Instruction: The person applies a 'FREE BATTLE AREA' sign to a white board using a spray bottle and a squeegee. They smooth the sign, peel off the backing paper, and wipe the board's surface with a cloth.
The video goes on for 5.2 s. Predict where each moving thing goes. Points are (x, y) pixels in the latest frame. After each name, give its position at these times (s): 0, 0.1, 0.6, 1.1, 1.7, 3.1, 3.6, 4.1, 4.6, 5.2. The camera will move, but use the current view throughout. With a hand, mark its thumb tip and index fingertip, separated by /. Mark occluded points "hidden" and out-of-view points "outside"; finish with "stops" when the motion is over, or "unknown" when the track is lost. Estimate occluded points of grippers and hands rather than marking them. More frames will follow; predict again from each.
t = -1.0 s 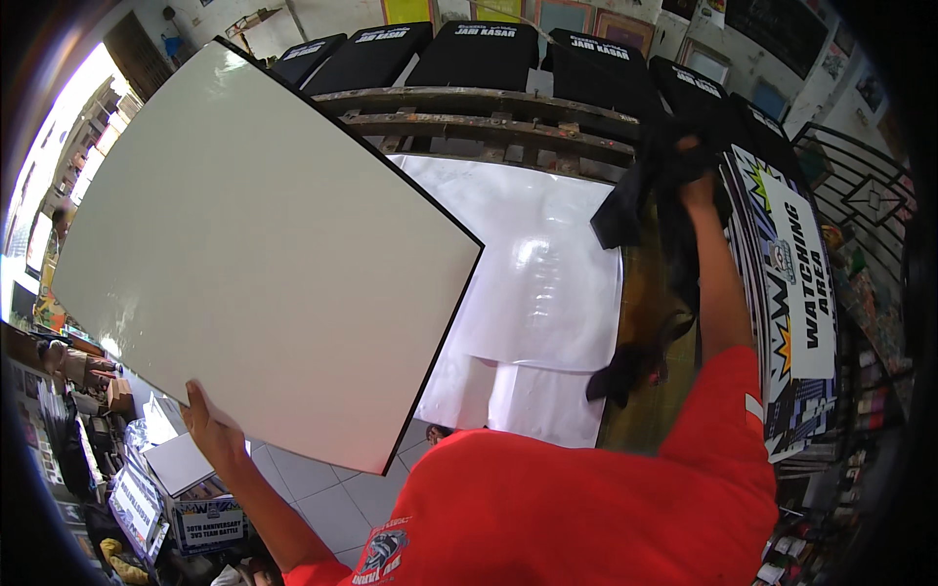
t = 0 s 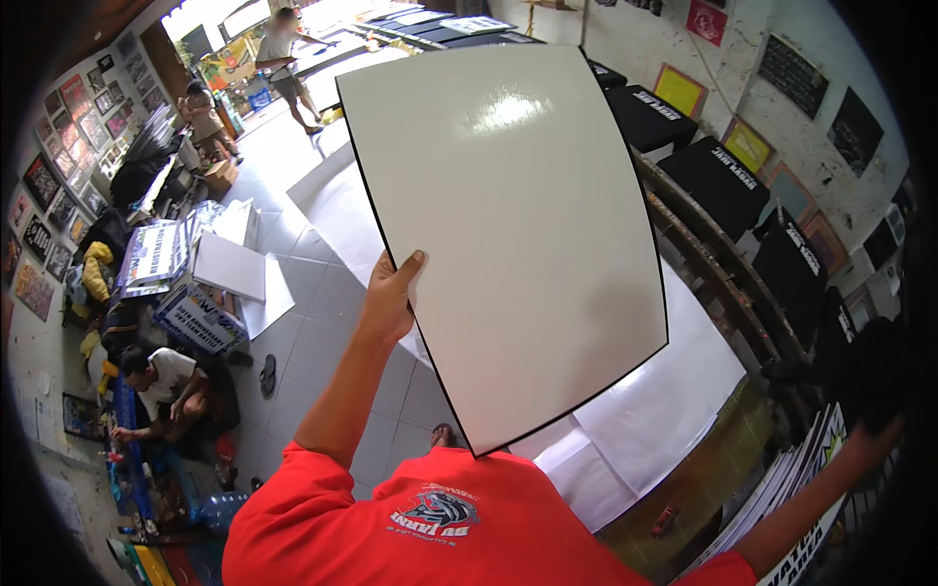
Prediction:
white board with FREE BATTLE AREA sign: (510, 234) (527, 237) (514, 237) (483, 208) (458, 223) (333, 213) (348, 250) (234, 220) (241, 329) (248, 308)
black cloth: (865, 374) (858, 353) (526, 160) (561, 91) (681, 151) (852, 343) hidden hidden hidden hidden
left hand: (419, 252)/(423, 241) (440, 253)/(444, 236) (409, 286)/(423, 255) (394, 276)/(409, 250) (316, 297)/(339, 259) (199, 297)/(215, 278) (265, 319)/(255, 310) (232, 382)/(227, 354) (238, 396)/(237, 376) (241, 375)/(228, 369)
right hand: (876, 393)/(894, 379) (842, 373)/(865, 344) (576, 72)/(552, 16) (496, 30)/(510, 7) (693, 62)/(692, 29) unknown

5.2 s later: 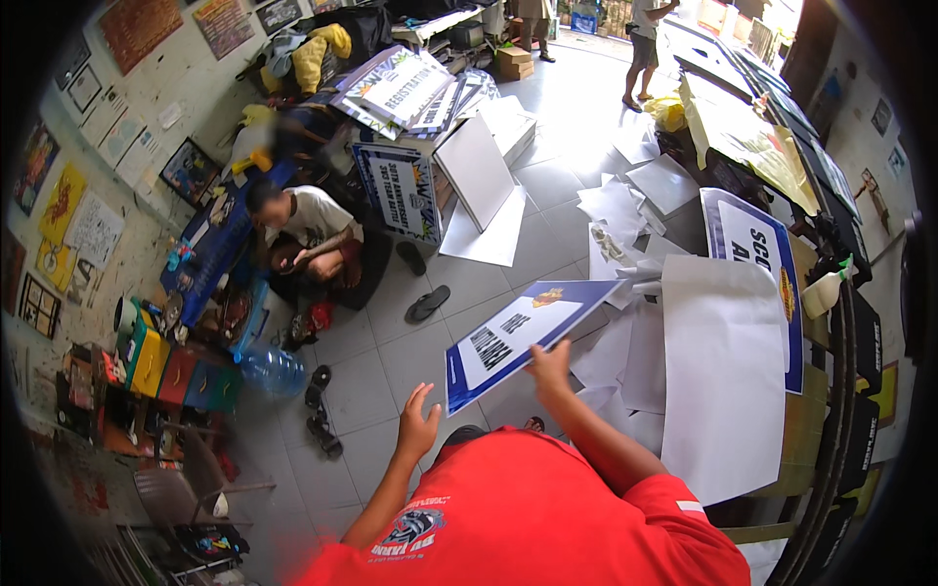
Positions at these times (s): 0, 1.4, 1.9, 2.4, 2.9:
white board with FREE BATTLE AREA sign: (516, 335) (480, 173) (477, 176) (464, 186) (465, 174)
left hand: (444, 409)/(432, 383) (448, 176)/(450, 173) (451, 178)/(451, 176) (436, 182)/(434, 181) (474, 197)/(473, 196)
right hand: (530, 346)/(554, 329) (592, 281)/(600, 286) (524, 315)/(535, 327) (515, 273)/(526, 281) (506, 294)/(519, 302)

